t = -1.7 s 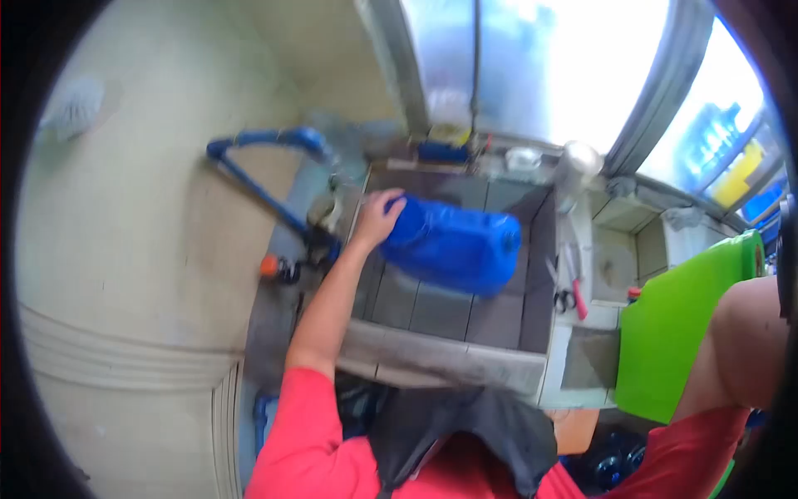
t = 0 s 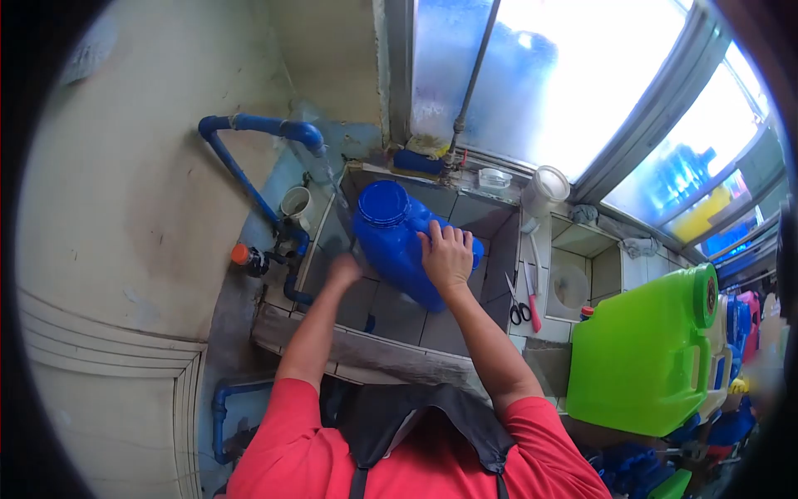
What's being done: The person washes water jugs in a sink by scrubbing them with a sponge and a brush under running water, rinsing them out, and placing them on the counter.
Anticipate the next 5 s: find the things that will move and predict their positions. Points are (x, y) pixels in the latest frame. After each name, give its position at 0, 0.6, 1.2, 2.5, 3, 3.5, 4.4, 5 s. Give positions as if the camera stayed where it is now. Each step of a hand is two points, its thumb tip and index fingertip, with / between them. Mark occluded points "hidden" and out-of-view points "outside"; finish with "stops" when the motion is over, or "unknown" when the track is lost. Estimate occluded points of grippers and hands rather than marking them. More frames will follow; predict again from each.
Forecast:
left hand: (356, 267)/(354, 268) (360, 205)/(360, 214) (357, 282)/(350, 279) (381, 213)/(378, 199) (368, 195)/(354, 205) (358, 215)/(356, 207) (353, 221)/(348, 218) (348, 220)/(349, 216)
right hand: (423, 234)/(435, 226) (423, 232)/(436, 225) (417, 231)/(431, 230) (436, 256)/(451, 220) (382, 249)/(392, 197) (385, 252)/(393, 202) stops

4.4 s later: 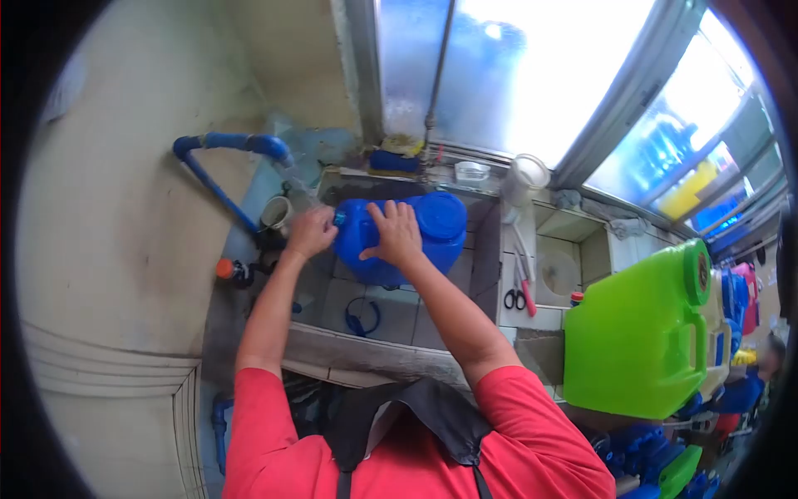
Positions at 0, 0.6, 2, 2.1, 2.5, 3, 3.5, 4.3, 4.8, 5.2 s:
blue plastic water jug: (399, 237) (395, 238) (402, 238) (409, 240) (416, 251) (403, 245) (385, 236) (397, 229) (397, 232) (386, 232)
pink-handled knife: (526, 287) (526, 287) (526, 287) (526, 287) (524, 284) (526, 287) (525, 295) (440, 259) (524, 287) (519, 289)
left hand: (332, 226)/(327, 223) (327, 226)/(327, 222) (342, 240)/(344, 222) (351, 249)/(348, 235) (365, 288)/(371, 235) (397, 297)/(379, 250) (419, 281)/(383, 254) (431, 276)/(400, 258) (349, 270)/(351, 234) (330, 255)/(337, 243)
right hand: (366, 256)/(371, 205) (367, 255)/(374, 204) (378, 257)/(374, 210) (389, 254)/(385, 213) (524, 296)/(525, 292) (526, 302)/(531, 290) (525, 306)/(525, 301) (435, 275)/(429, 281) (522, 297)/(523, 284) (487, 269)/(503, 251)

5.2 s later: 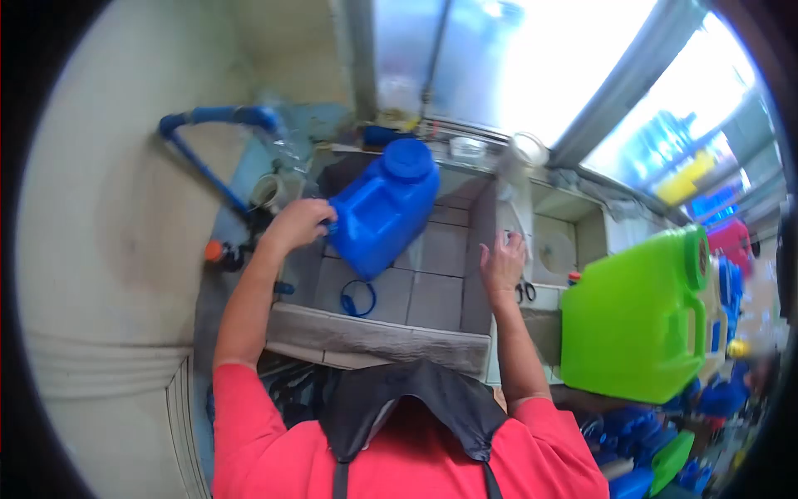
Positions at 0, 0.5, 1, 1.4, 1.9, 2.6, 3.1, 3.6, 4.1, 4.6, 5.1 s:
small teal plastic seal: hidden (329, 222) (331, 217) (330, 217) (330, 211) (349, 230) hidden hidden hidden hidden hidden
left hand: (323, 233)/(330, 220) (322, 222)/(325, 219) (330, 210)/(327, 205) (327, 214)/(328, 210) (330, 204)/(327, 202) (346, 231)/(344, 230) (331, 213)/(333, 207) (309, 198)/(308, 191) (362, 217)/(344, 204) (358, 201)/(342, 192) (360, 198)/(345, 191)
right hand: (485, 246)/(500, 228) (360, 253)/(326, 204) (356, 255)/(329, 202) (353, 252)/(331, 201) (353, 251)/(331, 201) (353, 248)/(348, 181) (351, 251)/(349, 180) (351, 250)/(349, 179) (499, 133)/(499, 133) (510, 155)/(514, 151) (530, 131)/(524, 127)

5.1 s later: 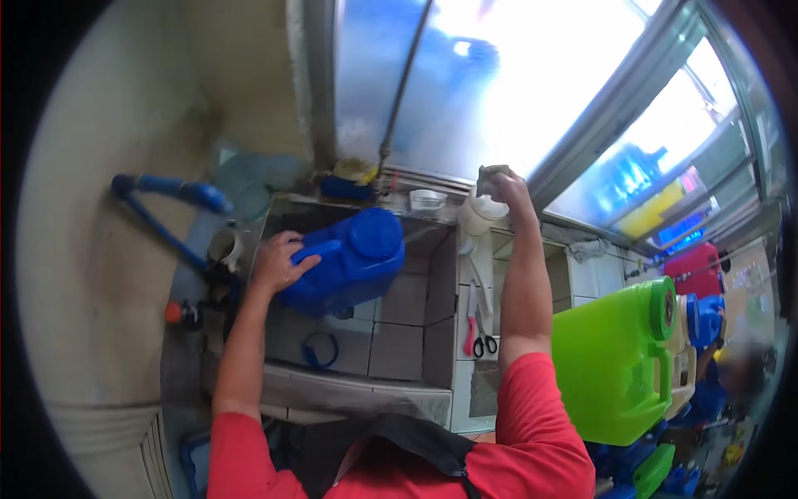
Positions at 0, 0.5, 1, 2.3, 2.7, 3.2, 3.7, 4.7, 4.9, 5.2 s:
blue plastic water jug: (339, 263) (333, 279) (340, 280) (331, 285) (301, 288) (346, 283) (352, 285) (319, 274) (317, 276) (312, 281)
yellow-green sponge: (491, 182) (373, 223) (368, 237) (312, 232) (256, 228) (395, 289) (395, 280) (376, 238) (370, 241) (361, 252)
left hand: (316, 259)/(301, 250) (318, 259)/(303, 255) (322, 262)/(307, 254) (291, 238)/(271, 232) (302, 273)/(288, 249) (305, 270)/(302, 268) (306, 272)/(305, 268) (316, 267)/(321, 252) (325, 272)/(326, 253) (295, 247)/(281, 237)
right hand: (493, 183)/(486, 179) (342, 246)/(355, 213) (367, 229)/(371, 224) (308, 246)/(316, 239) (249, 250)/(248, 231) (381, 282)/(394, 280) (377, 282)/(386, 274) (381, 247)/(383, 236) (371, 252)/(379, 238) (363, 264)/(370, 234)

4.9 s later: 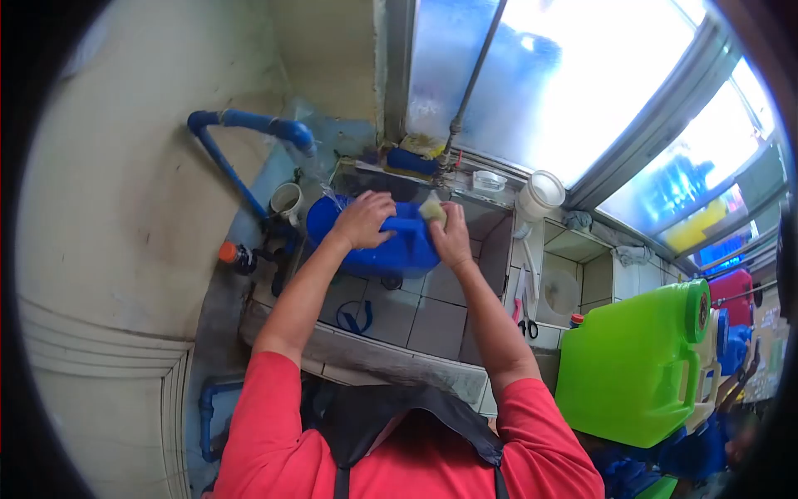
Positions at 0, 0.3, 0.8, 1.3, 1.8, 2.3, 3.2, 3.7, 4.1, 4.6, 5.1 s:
blue plastic water jug: (378, 237) (372, 241) (374, 241) (381, 237) (380, 242) (372, 236) (393, 242) (408, 239) (404, 265) (396, 268) (393, 273)
yellow-green sponge: (433, 210) (424, 219) (435, 206) (387, 236) (390, 254) (366, 216) (435, 278) (440, 254) (476, 267) (464, 264) (468, 231)
left hand: (386, 234)/(389, 216) (361, 206)/(347, 196) (360, 202)/(349, 194) (359, 198)/(348, 190) (360, 198)/(350, 190) (342, 191)/(328, 183) (355, 228)/(351, 232) (364, 236)/(365, 221) (345, 261)/(348, 247) (338, 284)/(344, 276) (333, 293)/(335, 293)
right hand: (433, 220)/(442, 209) (425, 229)/(435, 202) (430, 201)/(442, 197) (359, 257)/(376, 219) (387, 267)/(380, 244) (365, 225)/(368, 216) (425, 267)/(441, 267) (423, 250)/(443, 245) (482, 260)/(471, 261) (471, 251)/(465, 253) (471, 227)/(469, 234)

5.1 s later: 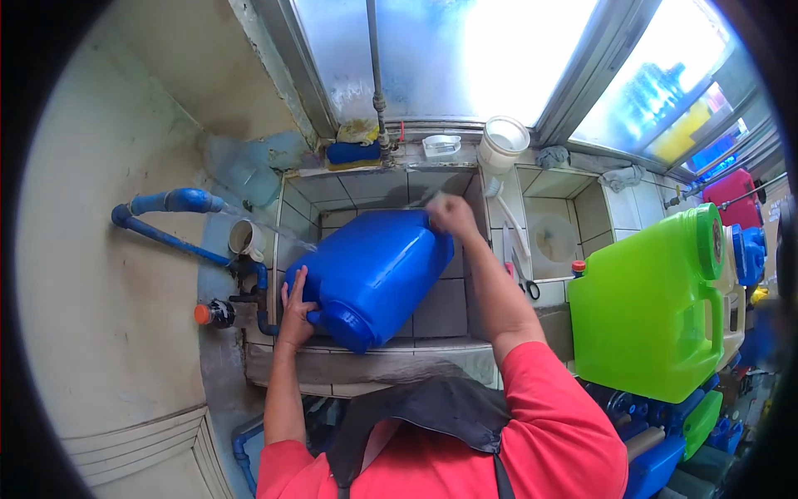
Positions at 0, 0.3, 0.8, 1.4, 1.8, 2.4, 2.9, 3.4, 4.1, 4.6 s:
blue plastic water jug: (369, 274) (372, 266) (349, 230) (340, 229) (332, 243) (354, 237) (370, 249) (370, 251) (369, 259) (342, 263)
left hand: (317, 313)/(318, 313) (315, 293)/(315, 293) (301, 217)/(287, 192) (304, 228)/(276, 221) (286, 238)/(277, 223) (293, 209)/(287, 227) (293, 201)/(289, 210) (307, 218)/(305, 215) (309, 226)/(304, 227) (299, 280)/(288, 262)
right hand: (436, 200)/(437, 207) (437, 202)/(440, 202) (511, 128)/(526, 119) (504, 218)/(513, 216) (262, 226)/(274, 231) (304, 270)/(301, 206) (317, 267)/(330, 206) (316, 266)/(328, 206) (311, 271)/(322, 209) (290, 254)/(299, 226)

